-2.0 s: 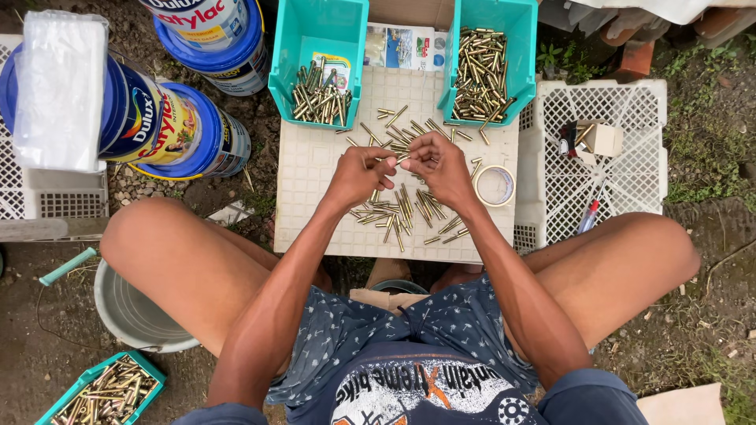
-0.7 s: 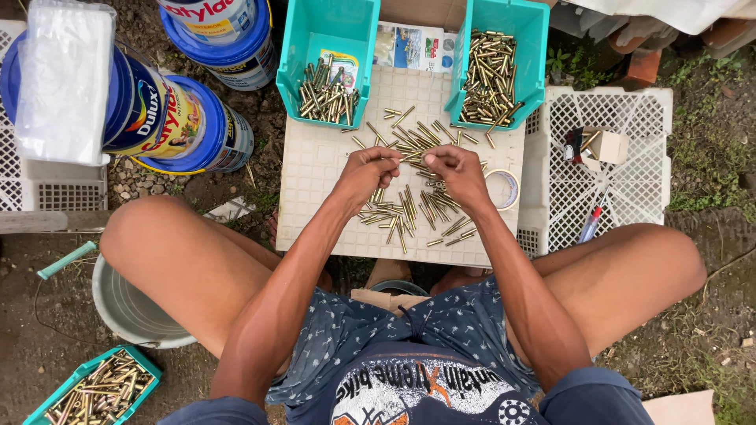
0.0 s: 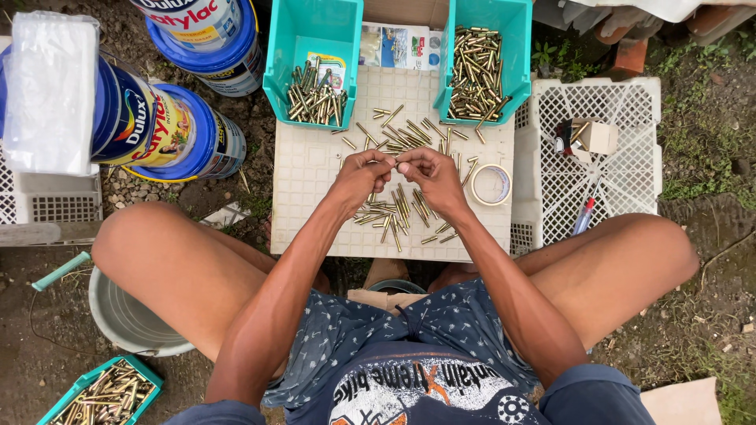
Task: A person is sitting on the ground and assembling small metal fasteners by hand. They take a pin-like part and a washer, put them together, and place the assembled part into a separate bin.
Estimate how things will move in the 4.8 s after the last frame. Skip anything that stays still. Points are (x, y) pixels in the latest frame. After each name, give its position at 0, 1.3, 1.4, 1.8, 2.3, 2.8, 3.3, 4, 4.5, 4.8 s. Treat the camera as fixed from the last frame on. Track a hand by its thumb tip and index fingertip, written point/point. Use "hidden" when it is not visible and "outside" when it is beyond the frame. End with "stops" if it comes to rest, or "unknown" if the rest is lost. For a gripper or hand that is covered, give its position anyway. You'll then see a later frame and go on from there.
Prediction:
brass-colored anchor bolt: (387, 163) (393, 161) (391, 161) (391, 164) (393, 171) (404, 167) (401, 168) (401, 166) (398, 171) (396, 170)
left hand: (392, 164)/(394, 162) (396, 159)/(396, 166) (395, 160)/(395, 167) (393, 164)/(394, 169) (394, 168)/(395, 175) (395, 159)/(400, 176) (397, 157)/(401, 176) (390, 148)/(385, 173) stops
right hand: (398, 165)/(398, 155) (423, 186)/(421, 183) (423, 185)/(420, 181) (403, 170)/(404, 158) (401, 172)/(401, 167) (423, 155)/(425, 170) (413, 171)/(419, 172) (400, 177)/(411, 162) (412, 165)/(414, 200) (410, 168)/(414, 194)

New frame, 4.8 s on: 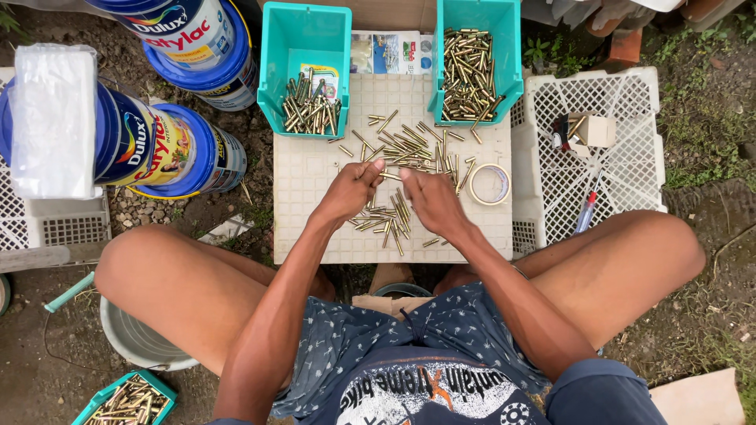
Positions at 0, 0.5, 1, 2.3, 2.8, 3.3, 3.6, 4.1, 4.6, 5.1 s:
brass-colored anchor bolt: (391, 176) (394, 173) (393, 176) (397, 180) (400, 179) (400, 185) (395, 183) (319, 126) hidden hidden
left hand: (384, 157)/(378, 183) (382, 155)/(377, 180) (387, 162)/(379, 189) (390, 166)/(385, 193) (392, 179)/(392, 186) (391, 182)/(392, 185) (388, 185)/(386, 184) (316, 136)/(320, 140) (362, 165)/(366, 165) (397, 194)/(395, 193)
right hand: (404, 173)/(410, 198) (396, 181)/(409, 175) (404, 175)/(414, 185) (410, 178)/(420, 190) (416, 164)/(422, 191) (406, 185)/(423, 193) (411, 168)/(420, 192) (408, 170)/(409, 197) (433, 159)/(432, 163) (419, 191)/(418, 184)

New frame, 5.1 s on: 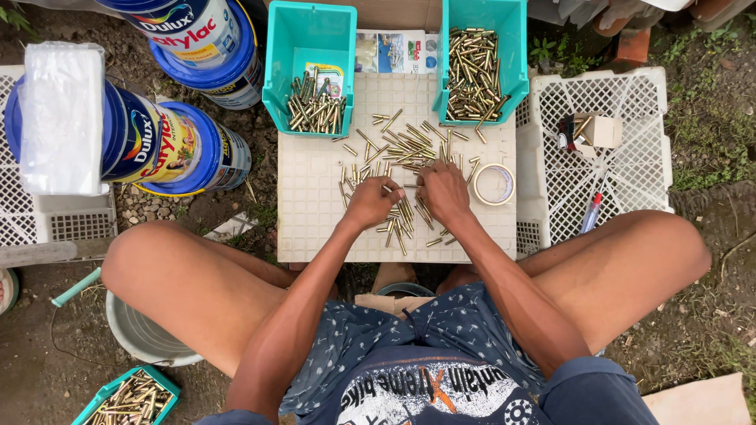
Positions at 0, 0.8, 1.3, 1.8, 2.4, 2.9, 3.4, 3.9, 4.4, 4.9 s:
brass-colored anchor bolt: hidden hidden hidden hidden (395, 181) (382, 178) (383, 166) (380, 170) (372, 170) (392, 171)
left hand: (401, 193)/(398, 192) (397, 186)/(399, 181) (398, 188)/(399, 184) (420, 221)/(427, 199) (388, 201)/(399, 196) (389, 178)/(388, 175) (387, 175)/(383, 158) (388, 176)/(389, 164) (386, 165)/(383, 165) (398, 171)/(396, 167)
right hand: (423, 190)/(422, 183) (451, 185)/(444, 182) (420, 188)/(412, 179) (454, 216)/(453, 207) (432, 197)/(432, 186) (423, 206)/(424, 199) (405, 237)/(400, 213) (408, 215)/(404, 201) (410, 190)/(404, 178) (409, 176)/(404, 168)

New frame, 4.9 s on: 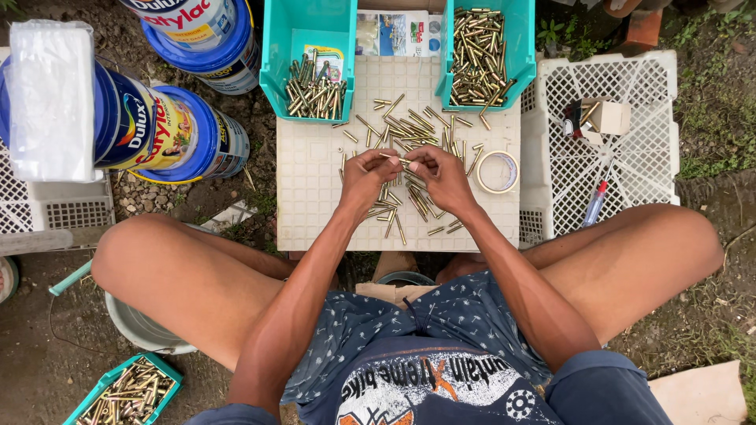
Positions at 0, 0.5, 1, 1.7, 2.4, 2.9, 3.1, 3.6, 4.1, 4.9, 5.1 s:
left hand: (399, 159)/(397, 154) (394, 158)/(399, 160) (391, 163)/(389, 160) (381, 166)/(389, 158) (390, 167)/(399, 161) (388, 166)/(395, 162) (385, 165)/(394, 160) (390, 166)/(397, 163) (393, 166)/(398, 164) (392, 155)/(395, 160) (391, 157)/(394, 161)
right hand: (410, 164)/(406, 155) (409, 172)/(410, 160) (423, 186)/(420, 178) (420, 186)/(416, 179) (406, 165)/(405, 161) (411, 188)/(411, 182) (411, 184)/(414, 183) (409, 165)/(411, 160) (401, 168)/(400, 161) (429, 164)/(424, 159) (429, 164)/(422, 162)

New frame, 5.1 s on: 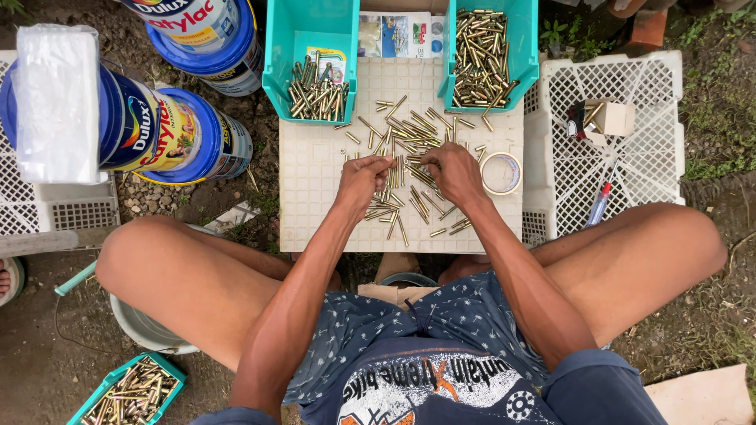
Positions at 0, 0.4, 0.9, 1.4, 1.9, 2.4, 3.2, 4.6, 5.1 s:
brass-colored anchor bolt: (391, 163) (393, 166) (397, 169) (395, 170) (400, 170) (404, 159) (403, 163) (407, 159) (410, 160)
right hand: (431, 166)/(424, 164) (426, 172)/(427, 172) (410, 173)/(409, 160) (406, 174)/(402, 165) (413, 159)/(416, 179) (414, 165)/(421, 142) (411, 170)/(425, 174) (416, 147)/(429, 174) (417, 151)/(435, 171)

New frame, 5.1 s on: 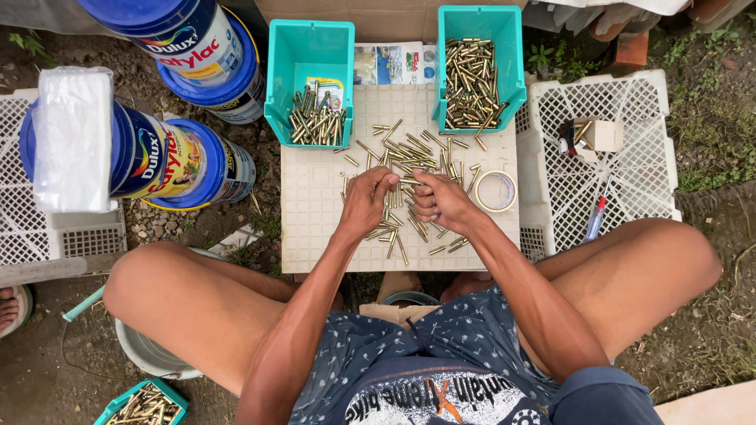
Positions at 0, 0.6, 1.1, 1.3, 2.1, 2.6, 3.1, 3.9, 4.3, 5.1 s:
brass-colored anchor bolt: (406, 181) (353, 177) hidden hidden hidden hidden hidden hidden hidden hidden
left hand: (395, 173)/(394, 190) (349, 182)/(356, 183) (316, 165)/(306, 152) (333, 167)/(333, 161) (368, 179)/(372, 178) (371, 181)/(373, 180) (374, 183)/(376, 182) (384, 198)/(392, 202) (366, 188)/(368, 188) (369, 191)/(371, 189)
right hand: (412, 171)/(431, 191) (408, 184)/(412, 200) (410, 196)/(419, 205) (411, 200)/(418, 207) (427, 194)/(427, 193) (415, 210)/(418, 209) (425, 209)/(431, 204) (413, 199)/(413, 191) (410, 193)/(409, 186) (403, 193)/(407, 185)

